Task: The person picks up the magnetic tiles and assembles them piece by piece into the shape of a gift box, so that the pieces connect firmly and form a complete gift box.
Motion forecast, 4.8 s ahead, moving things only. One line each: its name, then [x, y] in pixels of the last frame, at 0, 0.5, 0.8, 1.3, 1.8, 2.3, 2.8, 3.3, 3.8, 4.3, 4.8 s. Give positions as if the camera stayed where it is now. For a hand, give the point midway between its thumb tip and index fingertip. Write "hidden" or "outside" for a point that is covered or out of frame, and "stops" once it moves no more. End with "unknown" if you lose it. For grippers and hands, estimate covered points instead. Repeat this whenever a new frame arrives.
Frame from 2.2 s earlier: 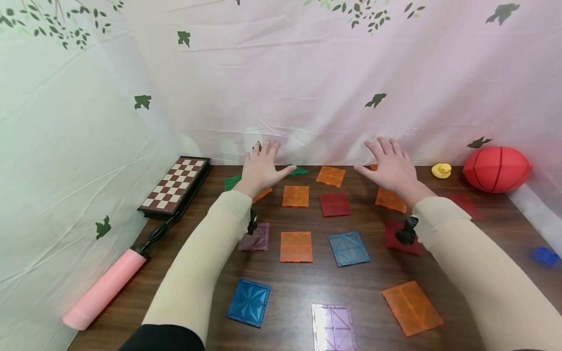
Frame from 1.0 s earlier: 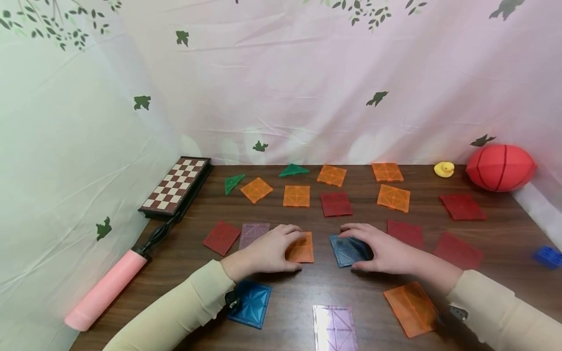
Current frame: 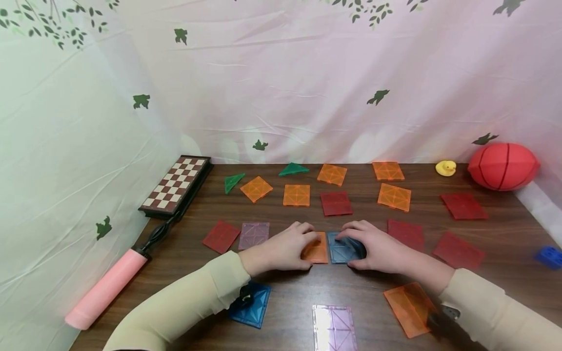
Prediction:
red square magnetic tile: [336, 204] [336, 204] [336, 204] [335, 205] [339, 207] [340, 216] stops
orange square magnetic tile: [297, 195] [297, 195] [297, 195] [297, 195] [297, 195] [297, 195] [297, 195] [297, 195] [299, 195] [303, 202] [310, 215]
left hand: [321, 254] [322, 254] [323, 254] [322, 254] [323, 255] [323, 254] [323, 254] [320, 240] [306, 196] [309, 206] [316, 218]
right hand: [347, 255] [344, 242] [343, 217] [339, 208] [342, 212] [342, 221] [342, 225] [344, 246] stops

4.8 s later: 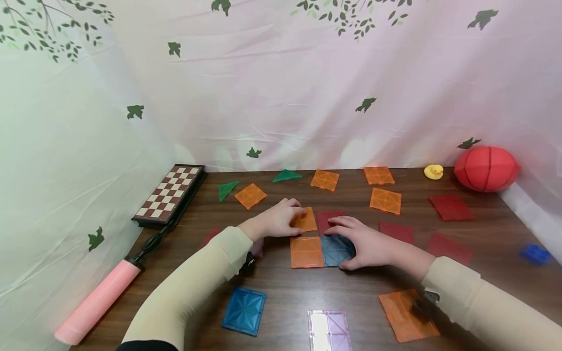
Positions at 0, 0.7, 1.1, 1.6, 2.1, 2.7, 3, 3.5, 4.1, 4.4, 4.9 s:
red square magnetic tile: [397, 234] [397, 234] [397, 234] [397, 234] [390, 239] [369, 226] [361, 222] stops
left hand: [309, 223] [312, 227] [315, 241] [321, 254] [320, 254] unknown
right hand: [336, 251] [336, 252] [340, 243] [383, 235] [399, 245] [376, 232] [368, 227] [366, 226] [396, 226] [427, 241] [447, 262]

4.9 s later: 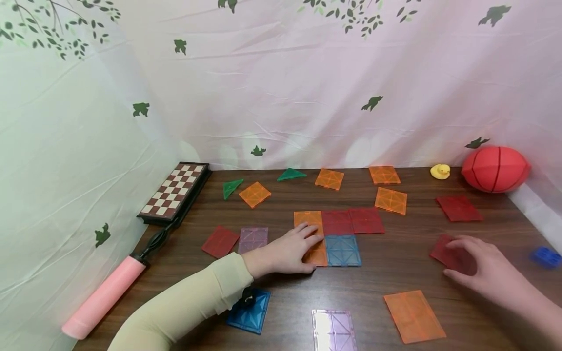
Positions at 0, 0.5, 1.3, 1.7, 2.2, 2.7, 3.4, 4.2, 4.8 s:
red square magnetic tile: [453, 253] [436, 255] [384, 253] [375, 251] stops
purple square magnetic tile: [253, 239] [253, 239] [253, 239] [253, 239] [253, 239] [257, 240] [264, 242] [281, 250] [281, 251]
right hand: [454, 263] [438, 267] [387, 267] [378, 263] [375, 257] [366, 252] unknown

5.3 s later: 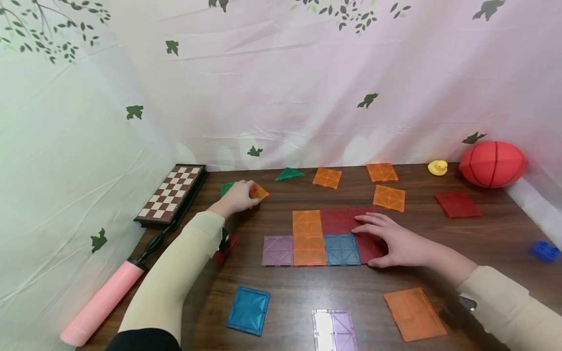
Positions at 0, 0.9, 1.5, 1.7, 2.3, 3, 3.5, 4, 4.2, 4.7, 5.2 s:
orange square magnetic tile: [256, 193] [276, 212] [280, 222] stops
orange square magnetic tile: [327, 177] [327, 177] [327, 177] [327, 177] [327, 177] [327, 177] [326, 177] [327, 181] [328, 187] [330, 197] [331, 202]
left hand: [261, 194] [282, 216] [289, 225] [289, 227] [295, 240] [299, 256] [299, 255] unknown
right hand: [366, 251] [366, 251] [366, 252] [366, 251] [366, 253] [347, 197] [334, 181] [335, 186] [336, 192] [341, 202] [344, 204]

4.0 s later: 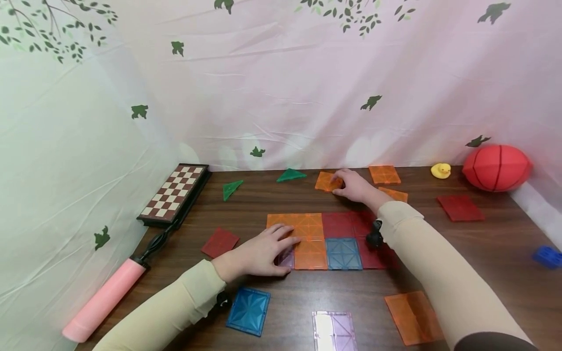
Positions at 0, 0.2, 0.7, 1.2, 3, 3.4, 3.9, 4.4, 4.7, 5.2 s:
orange square magnetic tile: [329, 182] [330, 188] [333, 198] [333, 202] stops
orange square magnetic tile: [397, 195] [397, 195] [397, 195] [397, 195] [360, 190] [324, 196] [306, 202] stops
right hand: [337, 187] [339, 193] [343, 203] [346, 206] [364, 195] [328, 200] [308, 207] [306, 207] [308, 207] [310, 206]

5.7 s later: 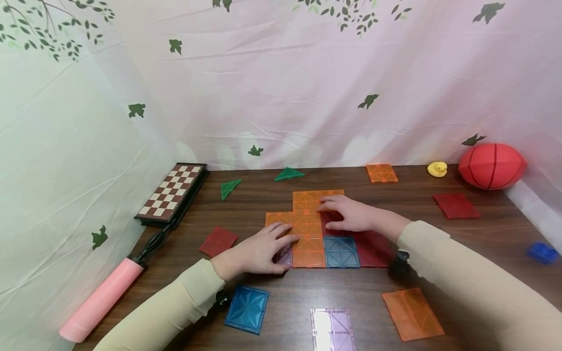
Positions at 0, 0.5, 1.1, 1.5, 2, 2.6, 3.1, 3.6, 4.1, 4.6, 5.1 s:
purple square magnetic tile: [332, 331] [332, 331] [332, 331] [332, 331] [336, 333] [349, 304] [349, 286] stops
blue square magnetic tile with star pattern: [247, 309] [247, 309] [247, 309] [247, 309] [247, 309] [247, 309] [247, 309] [247, 309] [247, 309] [243, 314] [266, 309]
right hand: [327, 220] [363, 246] [370, 253] [370, 252] unknown

